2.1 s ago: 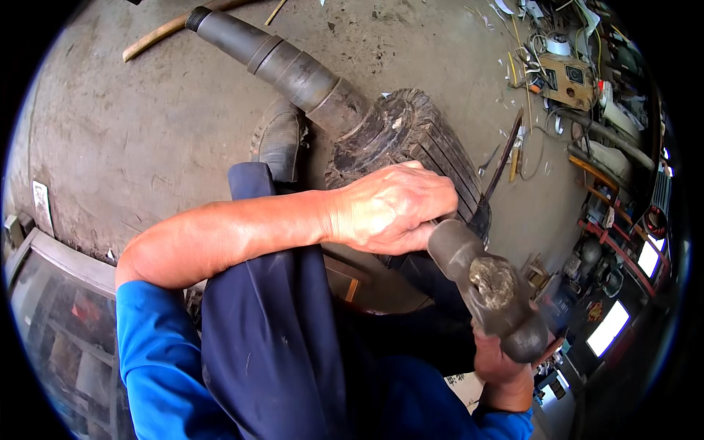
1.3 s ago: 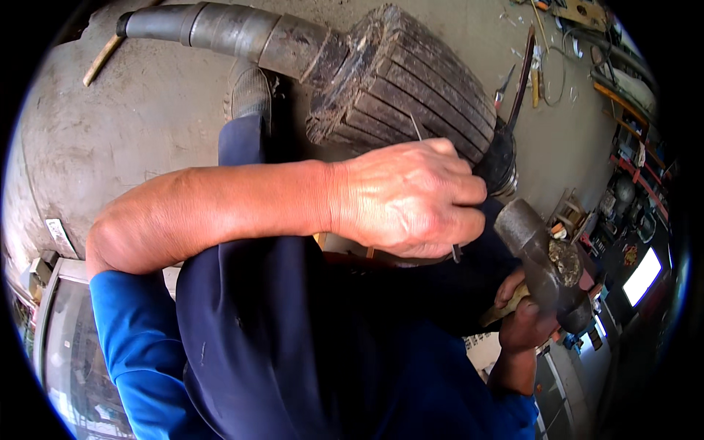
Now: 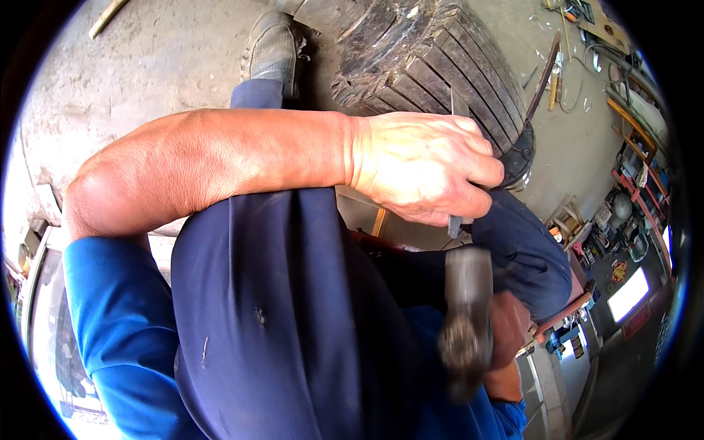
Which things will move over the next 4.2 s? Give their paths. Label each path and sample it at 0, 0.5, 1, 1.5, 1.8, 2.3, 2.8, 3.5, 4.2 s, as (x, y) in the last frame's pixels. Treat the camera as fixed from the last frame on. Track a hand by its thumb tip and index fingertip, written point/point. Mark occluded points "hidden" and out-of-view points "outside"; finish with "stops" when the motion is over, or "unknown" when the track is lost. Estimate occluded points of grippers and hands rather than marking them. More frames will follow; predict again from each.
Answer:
ball-peen hammer with wooden handle: (466, 324) (462, 340) (476, 344) (523, 312) (521, 273) (538, 123) (501, 57) stops
flat steel saw blade: (456, 165) (459, 162) (467, 163) (496, 176) (493, 178) (489, 182) (491, 153) (453, 106) (474, 129)
left hand: (432, 223)/(458, 207) (435, 223)/(466, 206) (456, 209)/(480, 194) (485, 187)/(494, 167) (474, 179)/(486, 160) (465, 163)/(483, 150) (468, 148)/(479, 131) (305, 50)/(298, 48) (305, 47)/(297, 45)
right hand: (460, 326)/(474, 305) (468, 323)/(477, 302) (475, 327)/(488, 296) (491, 300)/(509, 257) (510, 283)/(524, 236) (534, 112)/(532, 93) (502, 189)/(505, 158) (477, 141)/(488, 145) (493, 155)/(500, 157)

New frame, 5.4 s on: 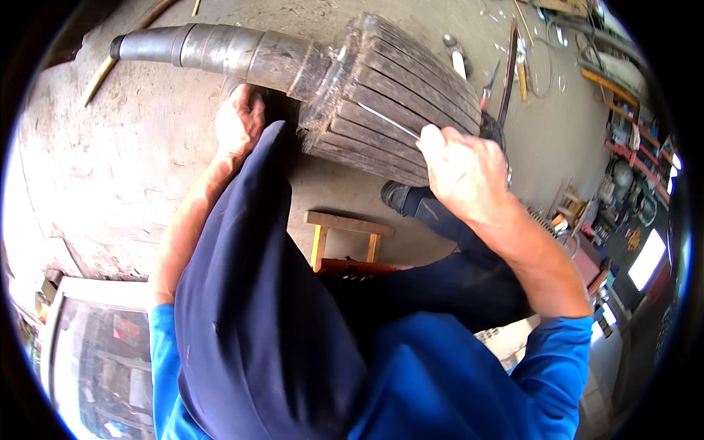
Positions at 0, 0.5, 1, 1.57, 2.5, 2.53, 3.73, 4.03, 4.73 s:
flat steel saw blade: (398, 125) (347, 96) (349, 97) (435, 137) (468, 166) (467, 167) (453, 152) (411, 126) (420, 133)
right hand: (428, 146)/(436, 147) (390, 118)/(396, 111) (389, 120)/(398, 116) (468, 163)/(469, 157) (493, 187)/(496, 185) (490, 186)/(493, 184) (470, 166)/(474, 168) (445, 148)/(452, 150) (446, 156)/(458, 159)

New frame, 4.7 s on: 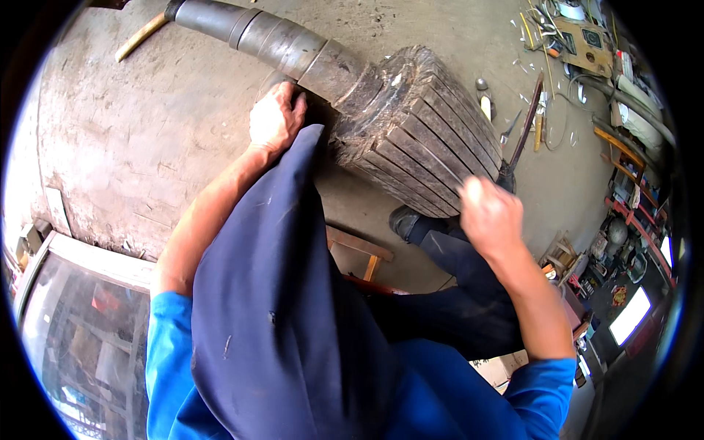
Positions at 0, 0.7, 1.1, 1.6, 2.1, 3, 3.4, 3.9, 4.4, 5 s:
ball-peen hammer with wooden handle: (485, 106) (485, 106) (485, 106) (485, 106) (485, 106) (485, 106) (461, 126) (546, 251) (522, 265) (522, 269)
flat steel saw blade: (445, 168) (485, 208) (486, 212) (473, 189) (530, 211) (513, 166) (520, 161) (475, 151) (457, 164) (468, 186)
left hand: (301, 97)/(292, 96) (290, 94)/(287, 89) (271, 84)/(267, 78) outside (556, 223)/(528, 165) (532, 170)/(505, 154) (531, 166)/(517, 151) (488, 133)/(479, 121) (443, 151)/(451, 143) (440, 185)/(453, 185)
right hand: (465, 194)/(475, 198) (498, 226)/(501, 226) (501, 234)/(503, 229) (490, 214)/(490, 208) (522, 237)/(522, 229) (491, 111)/(489, 119) (471, 94)/(470, 103) (569, 207)/(562, 197) (497, 269)/(505, 256) (499, 270)/(520, 260)

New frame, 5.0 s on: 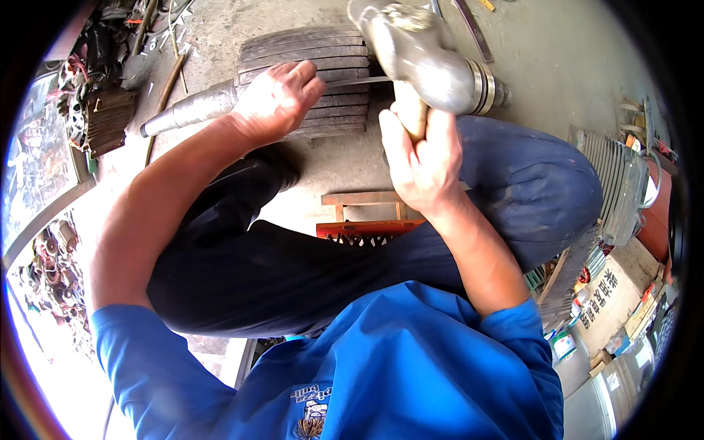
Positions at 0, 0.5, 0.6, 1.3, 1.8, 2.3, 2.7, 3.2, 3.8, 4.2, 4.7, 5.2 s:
ball-peen hammer with wooden handle: (411, 97) (402, 107) (393, 111) (381, 104) (395, 112) (385, 112) (384, 105) (375, 111) (383, 106) (423, 91) (394, 88) (380, 79)
flat steel saw blade: (336, 84) (333, 81) (333, 82) (368, 79) (372, 77) (372, 82) (373, 81) (368, 83) (370, 84) (343, 78) (328, 73) (332, 83)
left hand: (307, 102)/(313, 94) (304, 89)/(310, 85) (306, 89)/(312, 85) (304, 94)/(315, 86) (311, 89)/(322, 82) (309, 91)/(320, 84) (312, 92)/(322, 82) (299, 102)/(311, 90) (307, 94)/(314, 86) (319, 82)/(321, 73) (307, 78)/(311, 73) (308, 82)/(315, 75)
right hand: (384, 119)/(408, 92) (383, 132)/(399, 111) (379, 138)/(395, 114) (363, 141)/(375, 117) (369, 136)/(384, 114) (367, 139)/(383, 124) (365, 138)/(381, 130) (361, 150)/(375, 130) (369, 137)/(385, 134) (404, 110)/(416, 111) (386, 114)/(402, 110) (386, 105)/(403, 102)

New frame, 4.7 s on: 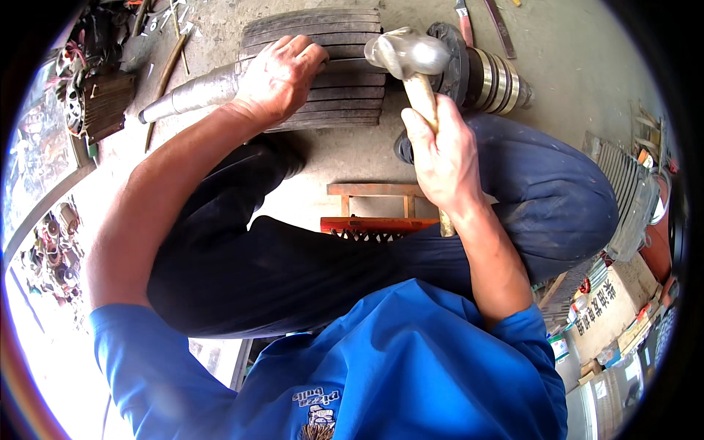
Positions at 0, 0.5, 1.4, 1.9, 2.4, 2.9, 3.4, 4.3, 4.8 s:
ball-peen hammer with wooden handle: (420, 95) (413, 86) (385, 97) (446, 129) (385, 122) (394, 114) (425, 99) (440, 86) (413, 60)
flat steel saw blade: (339, 60) (343, 72) (334, 76) (342, 79) (346, 78) (388, 72) (342, 78) (353, 66) (350, 65)
left hand: (316, 65)/(320, 60) (317, 70)/(324, 62) (311, 84)/(317, 77) (311, 95)/(322, 84) (315, 98)/(317, 90) (313, 91)/(319, 81) (315, 82)/(319, 76) (330, 58)/(327, 54) (329, 61)/(330, 55)
right hand: (403, 113)/(420, 109) (404, 105)/(423, 102) (388, 123)/(406, 116) (416, 136)/(438, 127) (395, 142)/(406, 139) (391, 130)/(408, 129) (403, 109)/(428, 113) (416, 98)/(431, 96) (404, 61)/(421, 70)

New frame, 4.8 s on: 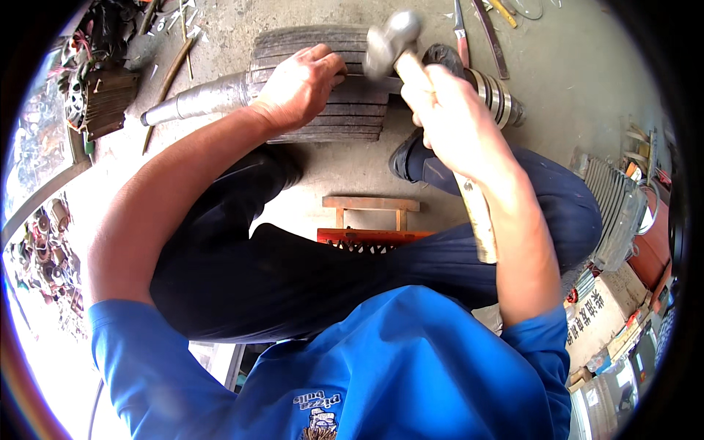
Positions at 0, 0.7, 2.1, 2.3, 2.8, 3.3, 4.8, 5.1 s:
ball-peen hammer with wooden handle: (418, 82) (424, 96) (362, 200) (361, 214) (344, 200) stops
flat steel saw blade: (354, 81) (354, 84) (266, 79) (220, 105) (294, 82) (335, 89) (405, 100) (404, 99)
left hand: (335, 77)/(336, 70) (331, 85)/(333, 80) (234, 95)/(235, 94) (189, 114)/(189, 112) (284, 271)/(268, 254) (274, 298)/(268, 288) (315, 242)/(310, 218) (298, 232)/(277, 217)
right hand: (409, 82)/(422, 91) (409, 112)/(415, 100) (361, 203)/(352, 186) (351, 197)/(351, 174) (308, 116)/(313, 108) (375, 92)/(373, 91) (446, 112)/(450, 110) (433, 110)/(437, 106)

